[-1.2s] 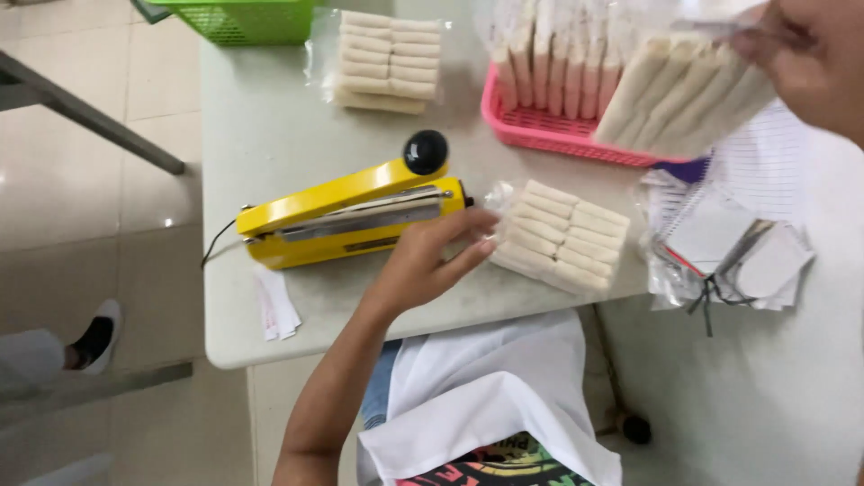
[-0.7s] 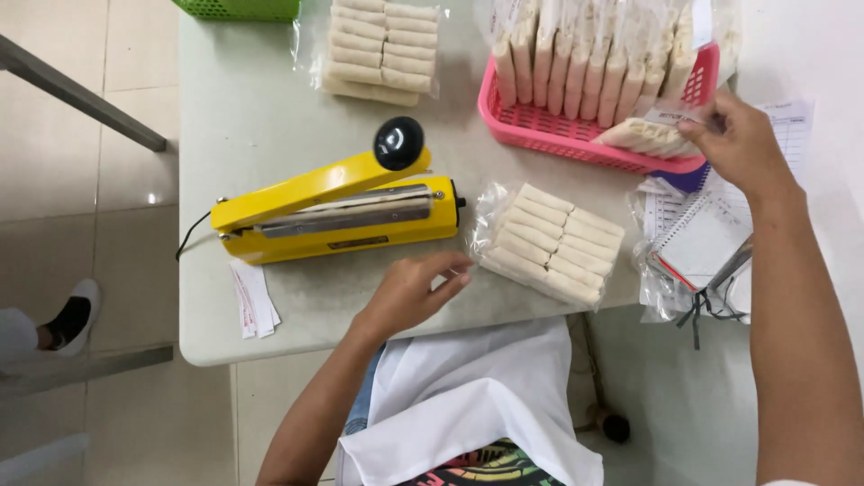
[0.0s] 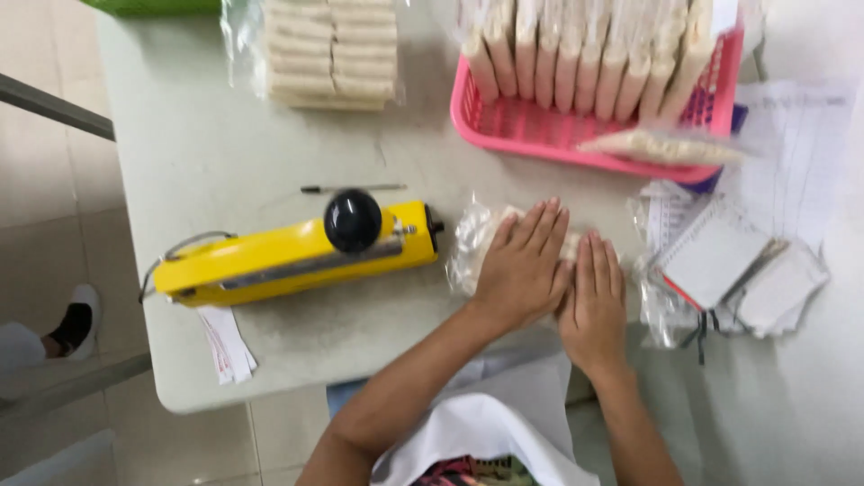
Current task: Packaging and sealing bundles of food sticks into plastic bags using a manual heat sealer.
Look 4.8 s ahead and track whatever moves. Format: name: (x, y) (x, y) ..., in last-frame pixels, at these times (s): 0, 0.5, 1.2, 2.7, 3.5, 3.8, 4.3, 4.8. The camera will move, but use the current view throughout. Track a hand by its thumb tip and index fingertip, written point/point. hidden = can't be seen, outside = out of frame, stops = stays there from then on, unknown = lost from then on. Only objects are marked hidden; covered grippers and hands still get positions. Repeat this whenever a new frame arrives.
clear plastic bag of food sticks: (529, 257) (529, 257) (535, 272) (396, 355) (392, 378) (399, 396) (400, 388) (349, 309)
left hand: (572, 264)/(567, 217) (530, 253)/(522, 200) (473, 293)/(458, 259) (350, 425)/(332, 412) (332, 415)/(342, 397) (332, 433)/(319, 430) (351, 464)/(344, 376) (322, 339)/(317, 301)
right hand: (572, 282)/(581, 242) (562, 279)/(573, 239) (498, 219)/(498, 214) (424, 336)/(421, 332) (397, 383)/(391, 371) (405, 406)/(398, 394) (424, 371)/(419, 368) (347, 221)/(362, 206)

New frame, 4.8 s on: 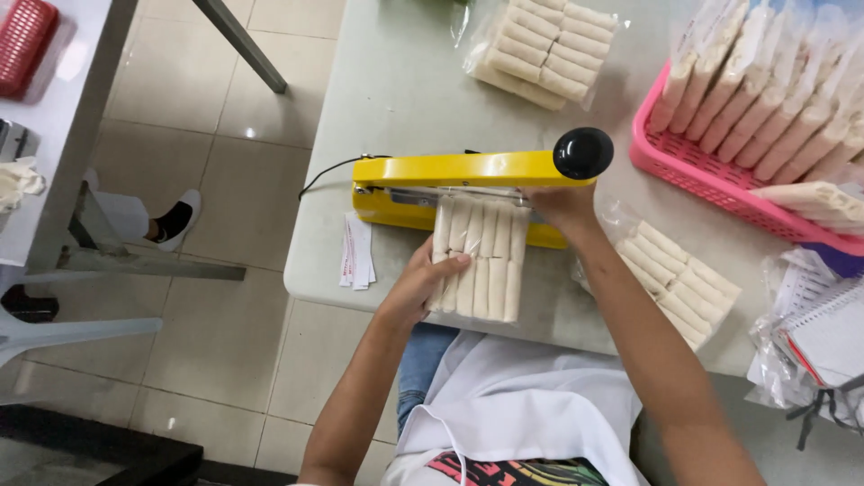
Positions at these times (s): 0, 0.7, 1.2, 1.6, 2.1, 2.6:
clear plastic bag of food sticks: (478, 257) (457, 252) stops
left hand: (470, 261)/(462, 235) (439, 245)/(434, 220) (441, 244)/(435, 219) (442, 244)/(440, 225) (439, 233)/(443, 230) (441, 234)/(444, 223)
right hand: (522, 174)/(537, 168) (544, 154)/(563, 166) (545, 159)/(559, 172) (542, 161)/(554, 179) (538, 153)/(558, 176) (542, 142)/(556, 163)

